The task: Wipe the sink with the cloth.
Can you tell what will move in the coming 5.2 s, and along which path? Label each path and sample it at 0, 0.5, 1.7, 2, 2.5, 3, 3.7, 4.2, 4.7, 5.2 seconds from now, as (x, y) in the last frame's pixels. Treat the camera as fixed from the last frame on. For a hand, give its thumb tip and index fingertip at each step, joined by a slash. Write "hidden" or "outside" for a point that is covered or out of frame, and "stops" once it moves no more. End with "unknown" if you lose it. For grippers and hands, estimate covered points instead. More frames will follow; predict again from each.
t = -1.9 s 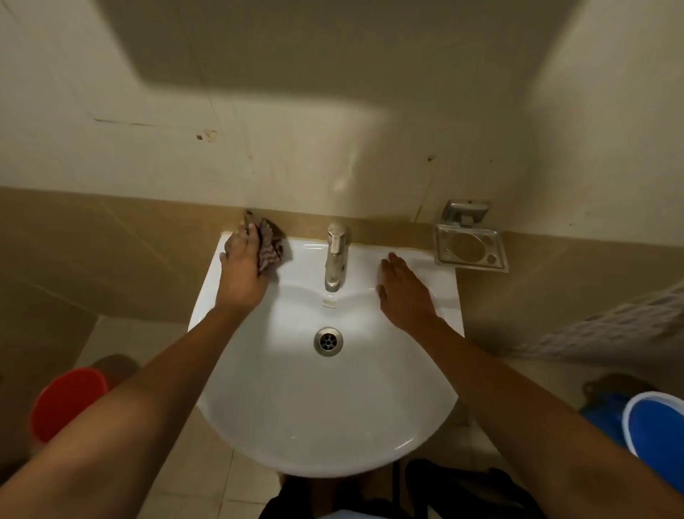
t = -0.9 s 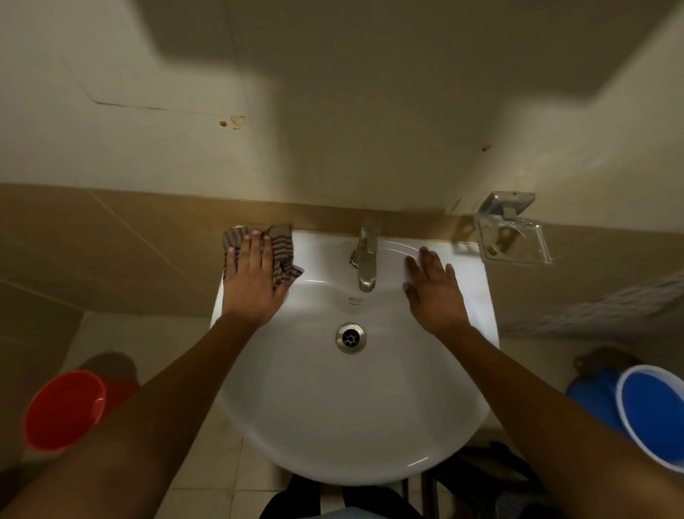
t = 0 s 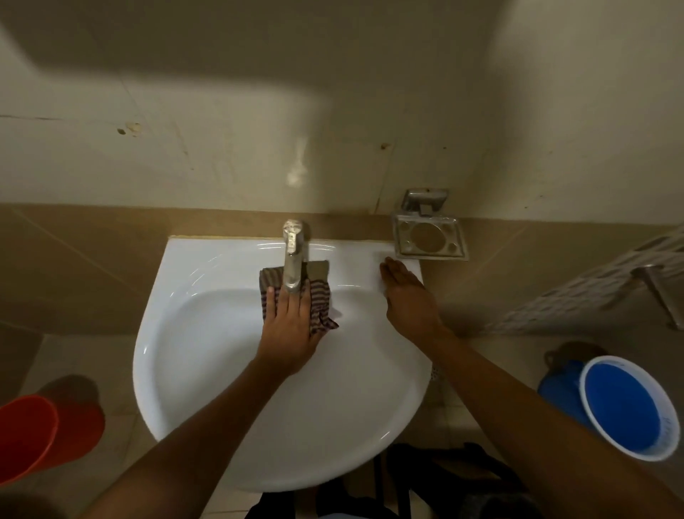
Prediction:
dark brown checkered cloth: (298, 294) (356, 266) (403, 370) (363, 438) (269, 464) (363, 434) (209, 461) (168, 363) (186, 375) (290, 409)
left hand: (330, 321)/(305, 288) (386, 289)/(367, 248) (424, 407)/(410, 350) (365, 466)/(375, 410) (284, 510)/(285, 450) (387, 459)/(376, 412) (234, 496)/(234, 442) (184, 392)/(196, 351) (200, 398)/(211, 365) (310, 425)/(301, 388)
right hand: (394, 294)/(387, 258) (398, 291)/(405, 264) (433, 350)/(429, 318) (407, 399)/(410, 366) (384, 431)/(389, 406) (409, 418)/(401, 388) (346, 459)/(352, 441) (333, 435)/(348, 434) (356, 411)/(371, 394) (393, 382)/(396, 360)

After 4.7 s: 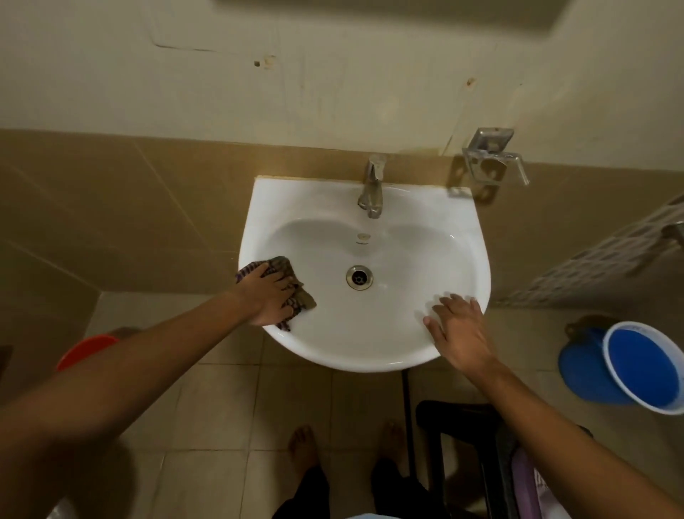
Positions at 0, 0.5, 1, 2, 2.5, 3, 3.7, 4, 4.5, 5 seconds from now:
dark brown checkered cloth: (280, 288) (362, 325) (418, 300) (372, 236) (325, 229) (288, 233) (344, 265) (376, 281) (307, 291) (395, 338)
left hand: (295, 304)/(297, 284) (383, 336)/(369, 311) (441, 301)/(417, 282) (349, 234)/(347, 241) (294, 213)/(312, 209) (309, 220)/(291, 231) (357, 281)/(348, 255) (383, 300)/(388, 281) (326, 309)/(322, 294) (390, 343)/(396, 336)
right hand: (429, 316)/(436, 310) (459, 297)/(457, 284) (473, 293)/(461, 278) (478, 289)/(464, 271) (463, 290)/(456, 273) (458, 294)/(455, 272) (455, 297)/(452, 283) (455, 295)/(450, 284) (453, 296)/(447, 280) (447, 303)/(440, 285)

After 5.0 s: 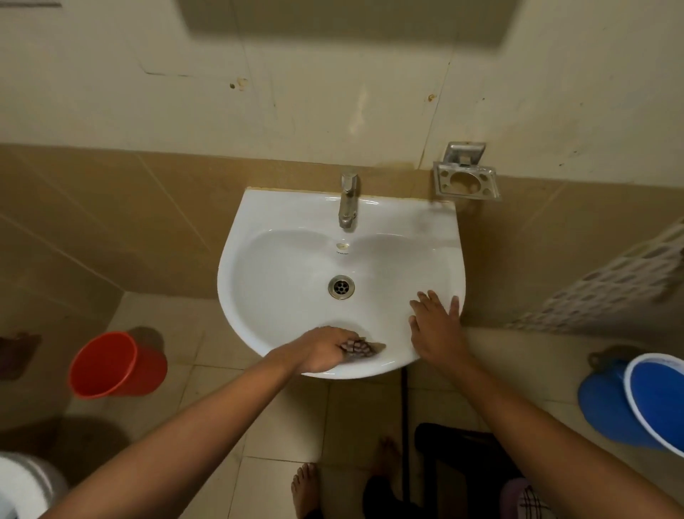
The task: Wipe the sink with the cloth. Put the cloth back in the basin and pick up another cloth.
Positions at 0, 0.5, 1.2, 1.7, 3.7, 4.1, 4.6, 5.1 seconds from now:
dark brown checkered cloth: (358, 347) (318, 319) (364, 367) (524, 436) (575, 475) (557, 461) (581, 484) outside
beige plaid cloth: (533, 505) (533, 505) (533, 505) (533, 505) (555, 511) (554, 509) outside outside
left hand: (351, 351)/(361, 345) (311, 284)/(338, 291) (341, 330)/(360, 337) (486, 354)/(532, 397) (566, 469)/(574, 468) (549, 455)/(558, 456) (570, 478)/(573, 473) outside/(554, 514)
right hand: (415, 315)/(412, 297) (351, 296)/(337, 307) (397, 357)/(401, 349) (497, 420)/(498, 410) (550, 505)/outside (533, 500)/outside outside outside

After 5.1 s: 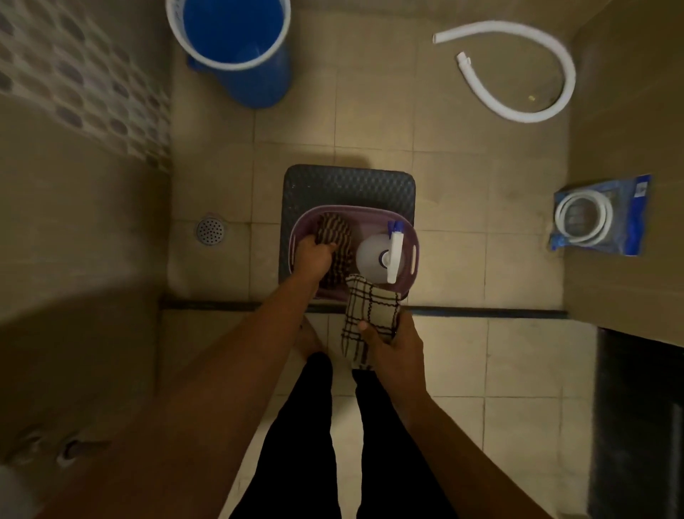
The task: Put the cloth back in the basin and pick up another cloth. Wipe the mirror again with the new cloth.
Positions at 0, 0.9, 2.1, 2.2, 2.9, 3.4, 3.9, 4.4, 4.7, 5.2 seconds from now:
dark brown checkered cloth: (335, 246) (328, 240) (320, 383) (320, 383) hidden hidden hidden hidden hidden hidden
beige plaid cloth: (370, 319) (373, 318) (177, 388) (164, 428) outside outside hidden hidden hidden hidden
left hand: (331, 244)/(327, 240) (327, 272)/(325, 237) (125, 356)/(170, 317) (126, 411)/(141, 367) outside outside unknown
right hand: (363, 323)/(378, 311) (363, 320)/(379, 309) (222, 303)/(232, 257) (195, 334)/(207, 269) outside outside unknown

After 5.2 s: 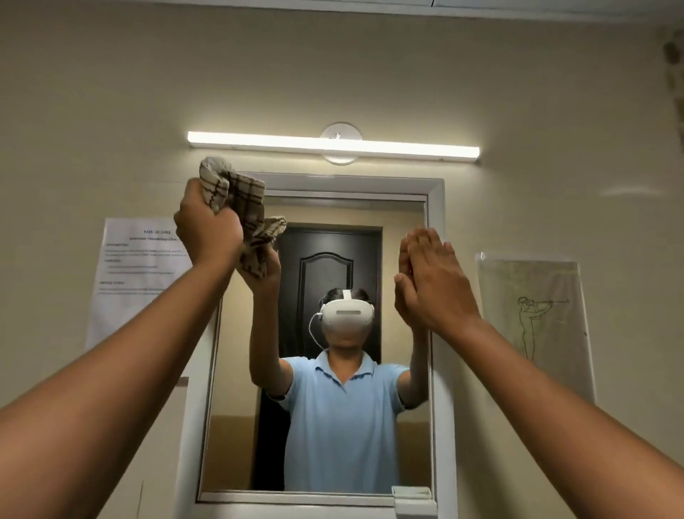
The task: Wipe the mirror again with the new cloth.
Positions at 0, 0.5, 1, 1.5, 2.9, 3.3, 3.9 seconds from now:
beige plaid cloth: (234, 203) (259, 239) (257, 234) (352, 230) (258, 272) (293, 261) (395, 278)
left hand: (213, 212)/(219, 190) (276, 262)/(256, 211) (301, 249)/(268, 204) (392, 253)/(374, 213) (292, 288)/(280, 252) (329, 277)/(317, 243) (430, 303)/(419, 266)
right hand: (400, 274)/(414, 231) (401, 267)/(418, 224) (406, 272)/(419, 227) (430, 276)/(429, 237) (439, 299)/(436, 252) (444, 307)/(438, 257) (448, 320)/(442, 275)

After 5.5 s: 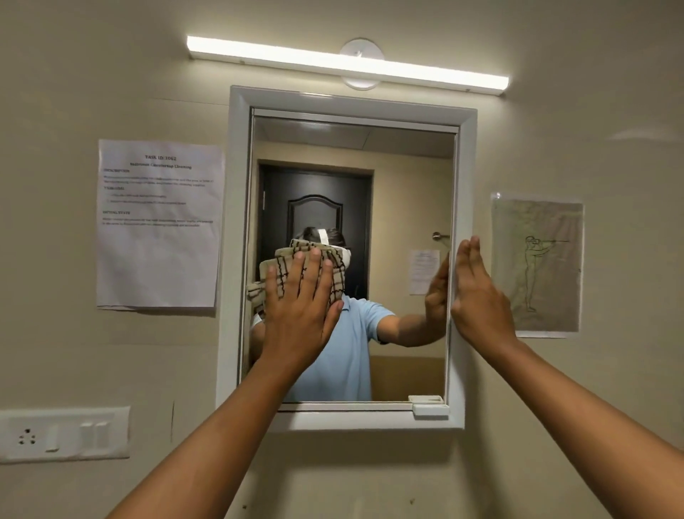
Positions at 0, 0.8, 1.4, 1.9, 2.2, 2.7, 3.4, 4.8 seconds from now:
beige plaid cloth: (300, 278) (421, 296) (306, 263) (276, 328) (344, 325) (417, 347) (328, 366) outside
left hand: (336, 299)/(321, 260) (454, 320)/(444, 280) (339, 289)/(327, 251) (313, 344)/(295, 304) (378, 346)/(365, 306) (448, 374)/(439, 331) (358, 394)/(350, 353) outside
right hand: (453, 293)/(459, 247) (471, 284)/(468, 239) (456, 299)/(467, 253) (457, 319)/(463, 273) (462, 360)/(469, 303) (472, 373)/(467, 317) (449, 371)/(470, 322) outside

